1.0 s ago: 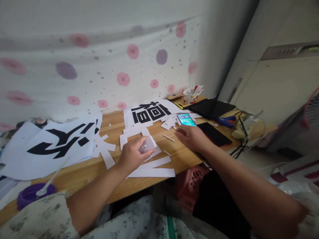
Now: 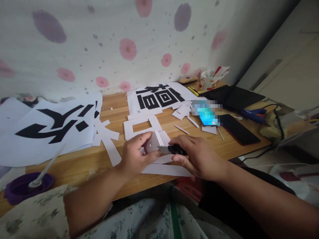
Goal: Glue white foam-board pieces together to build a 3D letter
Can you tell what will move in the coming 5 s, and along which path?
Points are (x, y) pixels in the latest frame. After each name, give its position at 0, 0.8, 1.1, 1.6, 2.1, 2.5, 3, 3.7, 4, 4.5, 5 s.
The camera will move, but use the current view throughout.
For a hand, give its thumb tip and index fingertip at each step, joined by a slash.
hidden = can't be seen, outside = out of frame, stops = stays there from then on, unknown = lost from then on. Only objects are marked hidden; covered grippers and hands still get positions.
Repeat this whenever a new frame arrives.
small white foam-board block with a hole: (157, 143) (157, 143) (157, 144) (155, 149) (155, 147) (156, 149) (156, 149) (157, 149) (161, 153) (165, 152) (167, 151)
black utility knife: (175, 149) (173, 151) (172, 153) (174, 155) (174, 150) (175, 150) (175, 147) (184, 132) (181, 141) (184, 139) (196, 145)
left hand: (162, 151)/(156, 136) (159, 152)/(155, 138) (160, 155)/(156, 138) (163, 159)/(160, 143) (162, 158)/(160, 143) (163, 160)/(161, 144) (164, 161)/(162, 144) (164, 159)/(161, 143) (164, 155)/(164, 143) (166, 156)/(167, 141) (167, 163)/(164, 144)
right hand: (171, 158)/(170, 147) (166, 159)/(169, 149) (166, 161)/(168, 150) (169, 163)/(169, 151) (169, 156)/(170, 148) (168, 156)/(170, 148) (170, 153)/(172, 145) (177, 132)/(178, 135) (169, 148)/(169, 142) (171, 148)/(173, 144) (181, 146)/(179, 143)

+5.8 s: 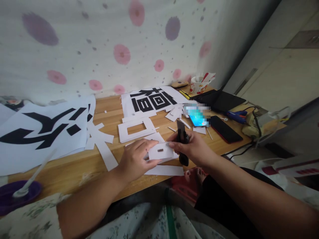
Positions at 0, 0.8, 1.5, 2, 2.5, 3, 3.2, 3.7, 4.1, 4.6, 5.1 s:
small white foam-board block with a hole: (161, 151) (136, 127) (134, 127) (131, 123) (144, 138) (142, 140) stops
black utility knife: (182, 141) (190, 128) (183, 131) (179, 129) (207, 137) stops
long white foam-board strips: (163, 171) (163, 171) (163, 171) (163, 171) (147, 166) (148, 166) (154, 158) (159, 147) (158, 142) (155, 159) (156, 165)
left hand: (160, 155)/(159, 143) (135, 132)/(132, 123) (133, 131)/(130, 126) (129, 128)/(124, 122) (143, 143)/(139, 134) (144, 143)/(141, 136) (147, 168)/(143, 161) (156, 157)/(162, 150) (153, 149)/(161, 150) (154, 148)/(162, 161) (153, 153)/(162, 177)
right hand: (166, 143)/(169, 142) (185, 131)/(188, 133) (181, 135)/(183, 134) (177, 132)/(177, 126) (162, 173)/(155, 160) (165, 161)/(162, 161) (168, 155)/(164, 156) (167, 142)/(164, 136) (170, 131)/(169, 114) (169, 142)/(168, 119) (178, 162)/(171, 138)

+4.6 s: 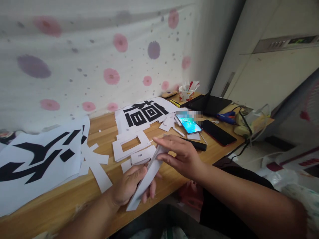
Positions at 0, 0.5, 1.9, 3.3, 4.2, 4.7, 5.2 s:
long white foam-board strips: (148, 178) (148, 185) (157, 181) (160, 179) (158, 179) (159, 178) (156, 164)
left hand: (147, 165)/(158, 178) (146, 171)/(158, 197) (134, 198)/(132, 194) (132, 196)/(128, 196) (134, 196)/(128, 200) (140, 194)/(132, 195) (152, 179)/(154, 162)
right hand: (159, 158)/(154, 136) (167, 180)/(158, 155) (184, 168)/(183, 170) (185, 165)/(183, 167) (181, 165)/(181, 166) (180, 163)/(180, 165) (177, 157)/(171, 155)

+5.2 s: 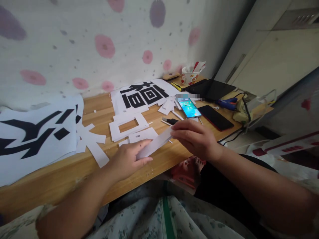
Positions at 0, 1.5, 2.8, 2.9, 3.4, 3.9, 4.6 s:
small white foam-board block with a hole: (138, 137) (138, 137) (138, 137) (138, 137) (138, 137) (138, 139) (167, 133)
long white foam-board strips: (155, 144) (155, 159) (150, 161) stops
white foam-board panels with two slots: (144, 137) (144, 137) (139, 144) (139, 143) (139, 143) (136, 147) (136, 135)
left hand: (150, 157)/(153, 142) (126, 129)/(129, 128) (125, 140)/(127, 143) (123, 140)/(128, 143) (130, 142)/(127, 145) (131, 141)/(126, 143) (125, 137)/(121, 138)
right hand: (178, 137)/(171, 135) (173, 145)/(169, 146) (158, 143)/(155, 135) (158, 143)/(155, 136) (157, 143)/(158, 141) (145, 143)/(140, 135) (166, 134)/(162, 124)

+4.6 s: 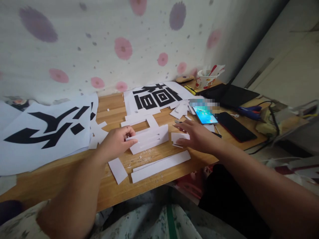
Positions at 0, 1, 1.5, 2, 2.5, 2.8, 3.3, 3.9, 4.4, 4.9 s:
small white foam-board block with a hole: (179, 139) (186, 140) (190, 141) hidden hidden hidden hidden hidden hidden hidden
white foam-board panels with two slots: (149, 139) (149, 142) (159, 138) (186, 130) (182, 130) (188, 128) (192, 134) (198, 128) (183, 127) (188, 148)
left hand: (137, 139)/(133, 140) (133, 153)/(130, 152) (135, 146)/(137, 138) (173, 128)/(167, 128) (170, 127)/(165, 128) (168, 126)/(165, 126) (165, 130)/(167, 130) (178, 152)/(167, 110) (174, 145)/(160, 107) (188, 172)/(181, 128)
right hand: (179, 140)/(174, 128) (169, 134)/(162, 129) (180, 127)/(173, 120) (209, 121)/(199, 115) (203, 124)/(196, 112) (211, 154)/(210, 100) (213, 173)/(223, 111) (232, 163)/(222, 108) outside (177, 179)/(177, 121)

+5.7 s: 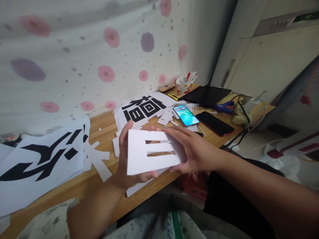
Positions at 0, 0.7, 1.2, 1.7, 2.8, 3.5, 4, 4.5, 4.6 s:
white foam-board panels with two slots: (156, 150) (157, 150) (154, 145) (164, 137) (153, 131) (162, 135) (162, 143) stops
left hand: (158, 172)/(134, 124) (154, 173)/(138, 139) (132, 142)/(137, 127) (139, 138)/(140, 133) (147, 141)/(144, 131) (147, 140)/(148, 137) (148, 141)/(152, 137) (150, 141)/(150, 133) (149, 140)/(150, 134)
right hand: (170, 174)/(159, 129) (173, 180)/(159, 131) (173, 154)/(165, 138) (179, 133)/(174, 132) (167, 139)/(164, 122) (171, 145)/(164, 128) (166, 155)/(160, 129) stops

